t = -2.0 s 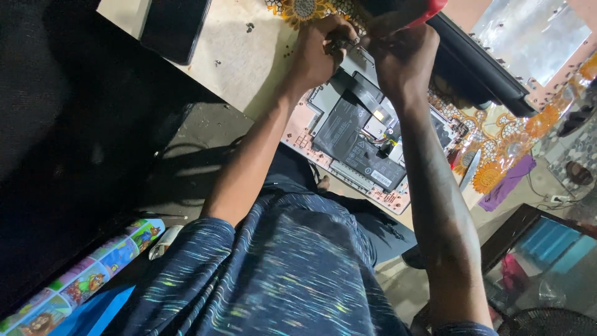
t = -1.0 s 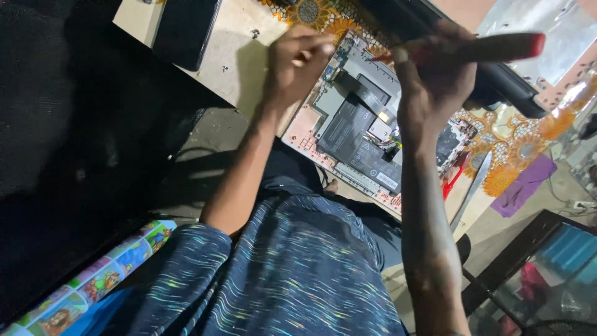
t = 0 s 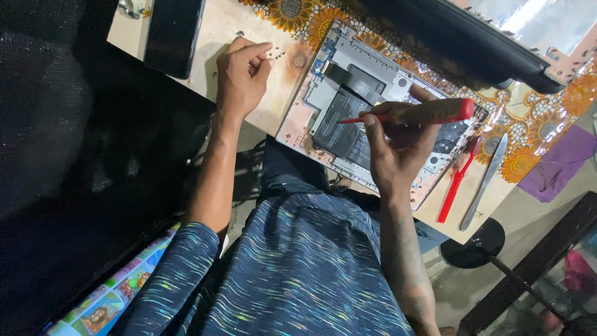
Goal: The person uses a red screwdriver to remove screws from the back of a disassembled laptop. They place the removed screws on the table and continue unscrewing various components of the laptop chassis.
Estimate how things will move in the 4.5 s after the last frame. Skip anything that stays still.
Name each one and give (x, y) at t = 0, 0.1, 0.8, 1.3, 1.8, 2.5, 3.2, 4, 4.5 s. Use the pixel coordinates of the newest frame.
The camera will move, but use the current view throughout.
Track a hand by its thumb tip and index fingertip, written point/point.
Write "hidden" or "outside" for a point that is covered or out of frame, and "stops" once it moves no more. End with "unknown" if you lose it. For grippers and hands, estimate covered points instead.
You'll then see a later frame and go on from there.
red screwdriver: (410, 115) (401, 118) (349, 129) (333, 139) (330, 137) (325, 134) (321, 135) (313, 127) (312, 130)
left hand: (269, 59)/(270, 44) (268, 58)/(269, 44) (265, 56)/(265, 45) (325, 119)/(345, 100) (308, 143)/(331, 146) (320, 149)/(334, 143) (325, 149)/(317, 141) (319, 144)/(328, 128) (317, 141)/(324, 126)
right hand: (369, 114)/(411, 92) (366, 121)/(397, 100) (330, 132)/(338, 122) (324, 142)/(326, 140) (332, 140)/(317, 132) (330, 131)/(325, 134) (318, 133)/(312, 134) (323, 132)/(310, 124) (299, 140)/(309, 127)

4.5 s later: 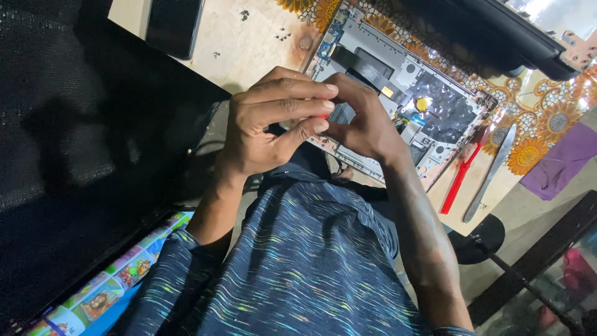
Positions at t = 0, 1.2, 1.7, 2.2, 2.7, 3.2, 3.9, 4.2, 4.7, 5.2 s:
red screwdriver: (321, 110) (317, 118) (321, 117) (323, 117) (326, 117) (341, 104) (385, 90) (427, 106) (440, 195) (452, 201)
left hand: (327, 120)/(335, 103) (331, 126)/(338, 107) (333, 122)/(340, 106) (333, 124)/(340, 106) (337, 125)/(345, 106) (330, 120)/(330, 72) (317, 102)/(322, 94) (307, 89)/(309, 83) (274, 54)/(282, 44) (273, 57)/(279, 44)
right hand: (306, 122)/(317, 108) (319, 117)/(319, 107) (329, 115)/(325, 112) (331, 117)/(323, 113) (330, 115)/(324, 114) (330, 106)/(319, 101) (345, 97)/(351, 91) (381, 107)/(397, 90) (414, 196)/(430, 181) (427, 201)/(443, 188)

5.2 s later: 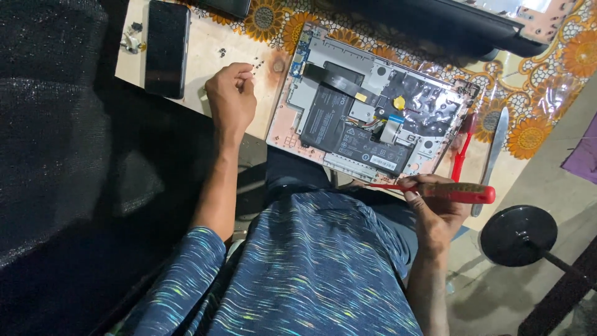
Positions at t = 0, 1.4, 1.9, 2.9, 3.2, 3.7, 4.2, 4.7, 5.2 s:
red screwdriver: (434, 190) (468, 201) (443, 157) (472, 175) (473, 158) (473, 167) (505, 195) (477, 219) (474, 216)
grey laptop inner frame: (373, 87) (373, 87) (376, 91) (379, 90) (378, 88) (383, 82) (420, 68) outside outside
black ribbon cable: (336, 81) (336, 81) (273, 40) (269, 35) (262, 40) (276, 32) (276, 31) (302, 51) (325, 69)
left hand: (248, 80)/(251, 68) (299, 100)/(306, 83) (300, 97)/(299, 75) (300, 94)/(292, 74) (293, 91)/(286, 72) (301, 92)/(292, 66) (319, 90)/(317, 68) outside outside
right hand: (409, 193)/(422, 178) (436, 200)/(449, 194) (409, 157)/(427, 164) (429, 160)/(450, 179) (436, 145)/(448, 162) (429, 149)/(447, 148) (474, 165)/(483, 179) (447, 196)/(455, 218) (442, 196)/(450, 215)

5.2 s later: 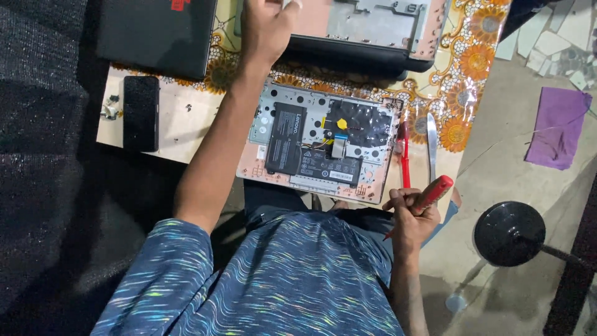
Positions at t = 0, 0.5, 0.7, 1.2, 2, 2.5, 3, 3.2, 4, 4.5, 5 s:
red screwdriver: (422, 203) (406, 205) (408, 197) (399, 199) (397, 166) (395, 174) (395, 173) (394, 174) (397, 171) (406, 194) (400, 194)
black ribbon cable: (275, 104) (294, 114) stops
left hand: (296, 3)/outside (284, 155)/(324, 165) (319, 153)/(373, 172) (319, 157)/(371, 177) (332, 188)/(344, 176) (232, 139)/(234, 135) (240, 139)/(242, 136) (277, 152)/(273, 140) (320, 175)/(325, 151) (347, 193)/(350, 180) (359, 189)/(360, 183)
right hand: (393, 191)/(403, 206) (379, 194)/(392, 204) (375, 192)/(389, 203) (363, 198)/(374, 202) (379, 173)/(388, 175) (381, 176)/(391, 179) (380, 176)/(389, 177) (380, 176)/(389, 177) (382, 175)/(390, 176) (390, 186)/(402, 178) (385, 189)/(396, 182)

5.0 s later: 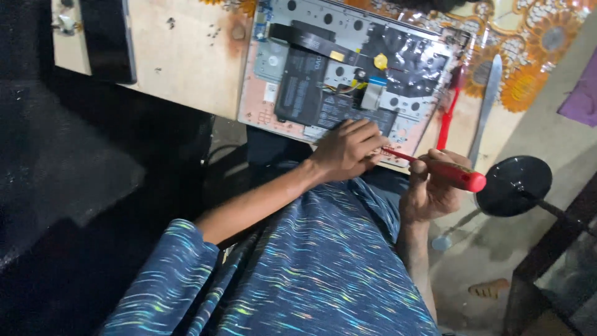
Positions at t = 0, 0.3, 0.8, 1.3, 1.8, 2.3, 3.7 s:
red screwdriver: (438, 169) (450, 174) (450, 176) (447, 175) (444, 175) (445, 174) (437, 152)
left hand: (383, 153)/(386, 144) (289, 94)/(292, 95) (215, 39)/(208, 16) (210, 45)/(201, 19) (202, 27)/(210, 8) (207, 31)/(209, 5) (216, 24)/(219, 15)
right hand: (421, 161)/(436, 152) (434, 166)/(447, 158) (435, 168)/(447, 161) (432, 169)/(443, 162) (429, 169)/(441, 162) (429, 169)/(441, 162) (420, 141)/(436, 137)

